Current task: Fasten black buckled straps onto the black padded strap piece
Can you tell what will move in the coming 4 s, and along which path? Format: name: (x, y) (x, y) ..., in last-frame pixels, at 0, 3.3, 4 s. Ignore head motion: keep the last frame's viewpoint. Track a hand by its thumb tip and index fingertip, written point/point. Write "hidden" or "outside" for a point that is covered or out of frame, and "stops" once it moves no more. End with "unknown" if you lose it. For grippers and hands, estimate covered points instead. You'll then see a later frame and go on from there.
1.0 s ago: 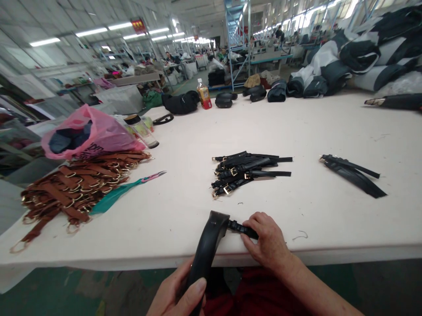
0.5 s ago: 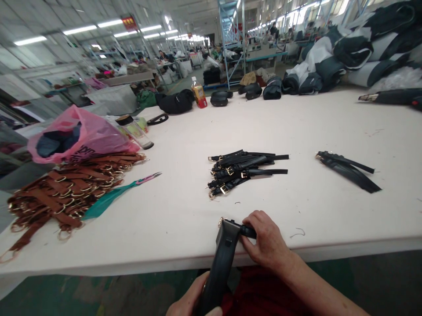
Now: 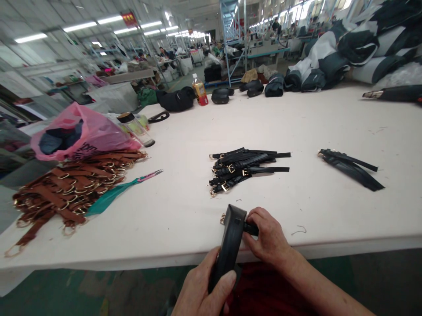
right hand: (248, 232)/(249, 229) (246, 232)/(247, 229) (243, 231)/(241, 225)

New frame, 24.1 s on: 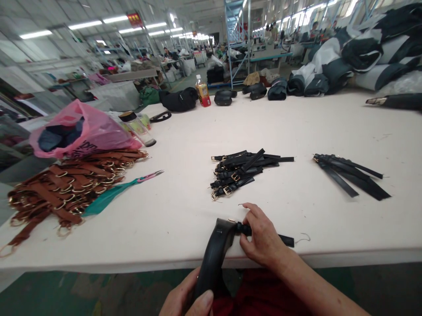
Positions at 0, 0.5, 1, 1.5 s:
black padded strap piece: hidden hidden (215, 255) (206, 262)
right hand: (249, 237)/(245, 228) (245, 231)/(241, 232) (245, 230)/(245, 234) (245, 222)/(246, 226)

